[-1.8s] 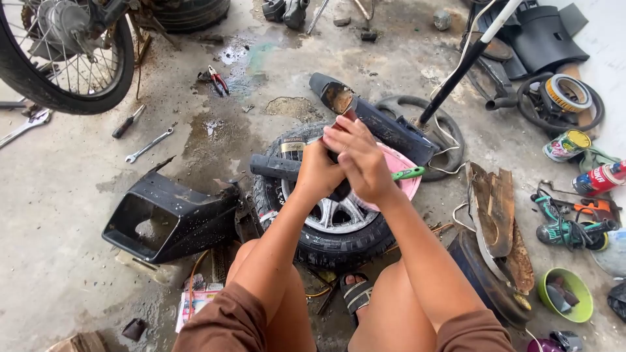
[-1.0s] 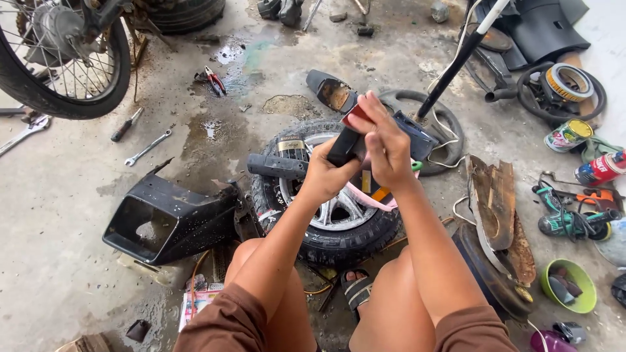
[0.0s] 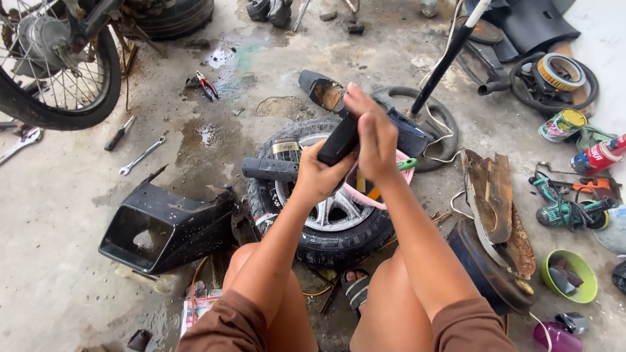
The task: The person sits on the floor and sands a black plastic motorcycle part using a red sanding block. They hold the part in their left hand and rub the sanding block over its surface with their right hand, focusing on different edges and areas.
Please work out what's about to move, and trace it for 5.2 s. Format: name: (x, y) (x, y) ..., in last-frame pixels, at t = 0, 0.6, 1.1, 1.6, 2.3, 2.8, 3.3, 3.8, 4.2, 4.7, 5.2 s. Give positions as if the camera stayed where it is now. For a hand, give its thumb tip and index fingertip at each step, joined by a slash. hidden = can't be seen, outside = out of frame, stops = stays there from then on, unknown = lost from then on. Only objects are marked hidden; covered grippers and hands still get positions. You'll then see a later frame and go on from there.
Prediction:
black plastic motorcycle part: (339, 141) (341, 139) (338, 128) (352, 147) (355, 154) (345, 138) (350, 141) (350, 143) (345, 147) (352, 142) (349, 144)
red sandpaper pad: (353, 110) (357, 111) (393, 102) (408, 104) (415, 114) (391, 119) (373, 102) (372, 102) (360, 118) (376, 100) (375, 104)
left hand: (354, 155)/(351, 158) (356, 151)/(350, 159) (344, 145)/(343, 150) (354, 159)/(349, 152) (357, 174)/(348, 164) (349, 157)/(342, 155) (353, 157)/(351, 168) (356, 158)/(352, 170) (360, 154)/(349, 167) (358, 150)/(351, 168) (361, 154)/(353, 166)
right hand: (368, 119)/(343, 98) (373, 125)/(350, 98) (432, 102)/(402, 79) (406, 106)/(423, 91) (416, 109)/(422, 93) (393, 122)/(396, 95) (383, 117)/(364, 119) (385, 120)/(366, 111) (378, 125)/(355, 100) (375, 128)/(353, 107) (385, 125)/(365, 120)

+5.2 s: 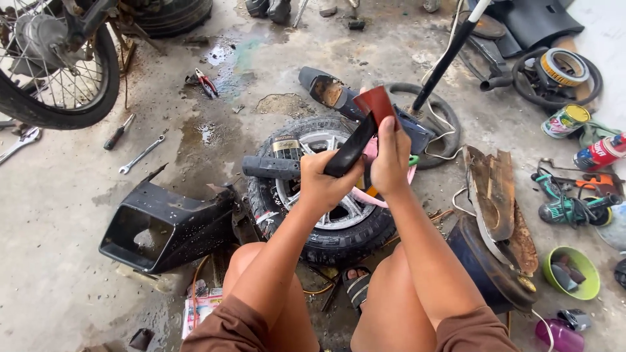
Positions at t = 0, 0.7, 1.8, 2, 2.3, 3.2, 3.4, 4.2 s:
black plastic motorcycle part: (351, 146) (351, 149) (351, 157) (345, 161) (352, 146) (329, 160) (333, 153) (351, 147)
red sandpaper pad: (377, 105) (371, 112) (371, 126) (364, 137) (387, 106) (339, 130) (345, 129) (370, 102)
left hand: (363, 156)/(355, 168) (361, 157)/(353, 170) (364, 158)/(353, 179) (364, 159)/(348, 178) (356, 154)/(343, 171) (346, 151)/(334, 169) (346, 154)/(335, 169) (358, 155)/(351, 171)
right hand: (387, 126)/(367, 120) (379, 133)/(359, 104) (383, 136)/(367, 104) (382, 131)/(366, 99) (402, 123)/(377, 119) (340, 154)/(324, 131) (354, 141)/(336, 113) (386, 119)/(365, 127)

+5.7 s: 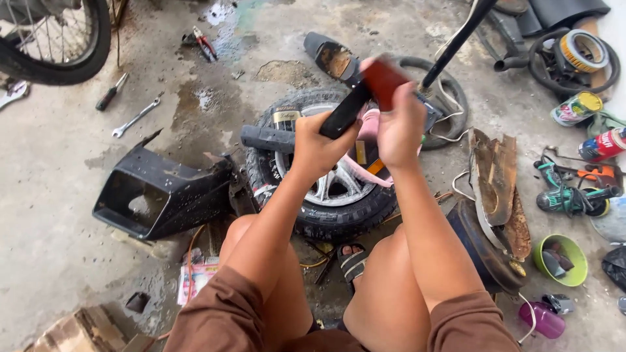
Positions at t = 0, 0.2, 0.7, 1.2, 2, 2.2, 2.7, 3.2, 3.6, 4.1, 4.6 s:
black plastic motorcycle part: (345, 111) (348, 112) (344, 112) (335, 118) (320, 116) (344, 114) (365, 110) (337, 127) (350, 116) (337, 117) (343, 114)
red sandpaper pad: (385, 82) (420, 79) (389, 95) (357, 86) (330, 97) (356, 85) (407, 81) (340, 92) (359, 74) (342, 76) (352, 72)
left hand: (351, 122)/(342, 139) (353, 130)/(327, 143) (350, 130)/(332, 137) (354, 129)/(338, 139) (332, 115)/(330, 124) (351, 136)/(345, 134) (364, 133)/(349, 123) (350, 131)/(346, 113) (357, 132)/(347, 120) (346, 130)/(336, 120) (351, 129)/(338, 121)
right hand: (402, 78)/(375, 68) (455, 79)/(434, 56) (387, 100)/(377, 73) (362, 108)/(354, 89) (325, 109)/(319, 87) (337, 116)/(356, 65) (382, 83)/(397, 63) (336, 115)/(324, 102) (370, 75)/(361, 58) (355, 82)/(340, 64) (366, 77)/(351, 62)

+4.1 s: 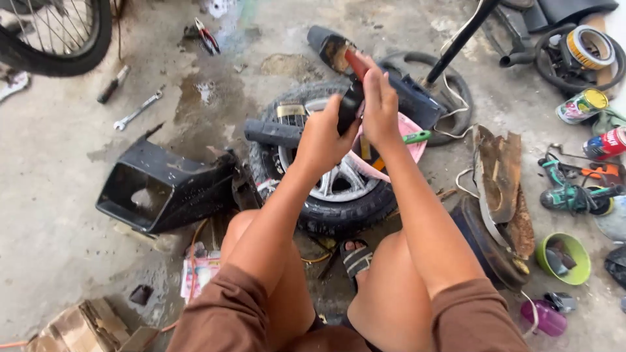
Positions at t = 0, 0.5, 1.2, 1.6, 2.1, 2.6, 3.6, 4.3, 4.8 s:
black plastic motorcycle part: (350, 108) (356, 104) (351, 104) (353, 108) (362, 112) (359, 106) (359, 107) (350, 111) (354, 105)
red sandpaper pad: (357, 66) (368, 61) (369, 69) (367, 74) (374, 64) (375, 60) (374, 64) (365, 81) (367, 72)
left hand: (358, 121)/(348, 111) (363, 120)/(351, 112) (359, 118)/(346, 108) (366, 119)/(352, 110) (371, 128)/(360, 115) (366, 122)/(351, 121) (365, 120)/(355, 116) (364, 115)/(352, 113) (368, 119)/(354, 108)
right hand: (371, 71)/(355, 53) (383, 67)/(366, 51) (383, 80)/(360, 58) (380, 86)/(361, 59) (390, 75)/(373, 53) (393, 73)/(374, 49) (391, 72)/(376, 51) (382, 86)/(358, 65) (384, 80)/(361, 62)

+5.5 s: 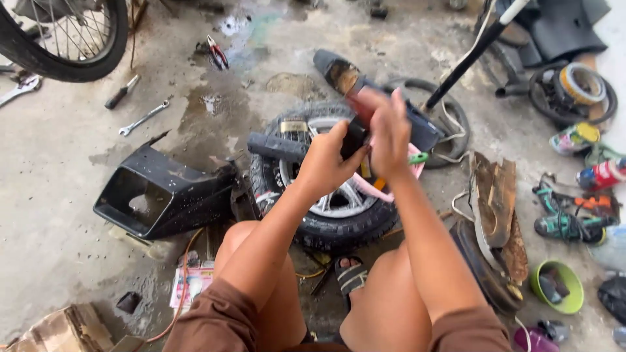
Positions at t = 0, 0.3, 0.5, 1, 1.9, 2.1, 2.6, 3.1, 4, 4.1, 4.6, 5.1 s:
black plastic motorcycle part: (354, 138) (369, 122) (367, 116) (352, 122) (368, 153) (362, 152) (361, 150) (362, 151) (355, 156) (365, 152) (369, 147) (376, 149)
red sandpaper pad: (364, 106) (405, 77) (418, 104) (431, 118) (398, 127) (392, 129) (382, 130) (383, 134) (367, 148) (379, 134) (393, 141) (410, 145)
left hand: (364, 146)/(351, 144) (366, 149)/(348, 144) (361, 140)/(346, 140) (352, 139)/(339, 134) (367, 169)/(361, 164) (368, 168)/(364, 165) (367, 168)/(363, 162) (368, 171)/(361, 157) (362, 176)/(362, 154) (366, 169)/(361, 158) (371, 163)/(358, 152) (372, 165)/(359, 158)
right hand: (381, 113)/(357, 97) (419, 82)/(405, 62) (448, 98)/(431, 94) (449, 96)/(442, 106) (394, 123)/(372, 118) (396, 120)/(379, 123) (393, 120)/(381, 125) (391, 119)/(383, 114) (374, 131)/(363, 133) (387, 122)/(381, 111) (403, 104)/(402, 127) (480, 111)/(439, 131)

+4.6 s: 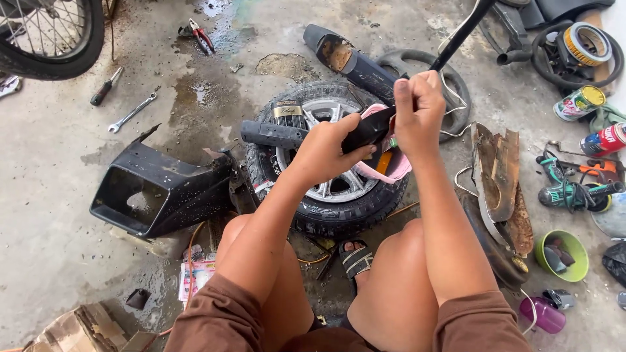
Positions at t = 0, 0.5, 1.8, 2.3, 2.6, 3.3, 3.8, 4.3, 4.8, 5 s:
black plastic motorcycle part: (368, 129) (375, 131) (356, 139) (365, 140) (370, 138) (371, 140) (370, 143) (360, 148) (357, 143) (357, 149)
red sandpaper pad: (393, 121) (411, 125) (388, 142) (390, 129) (392, 138) hidden hidden (388, 150) (377, 158) (374, 169)
left hand: (370, 146)/(356, 136) (371, 149)/(358, 142) (376, 157)/(364, 159) (379, 156)/(364, 158) (382, 154)/(362, 157) (385, 158)/(365, 156) (389, 162)/(381, 158) (380, 168)/(367, 166) (369, 165)/(354, 161) (375, 166)/(357, 164)
right hand: (402, 80)/(402, 105) (487, 83)/(442, 108) (420, 73)/(409, 104) (417, 74)/(413, 106) (425, 62)/(417, 95) (410, 66)/(414, 108) (406, 78)/(403, 115) (406, 85)/(409, 124) (398, 87)/(395, 126) (396, 76)/(390, 117)

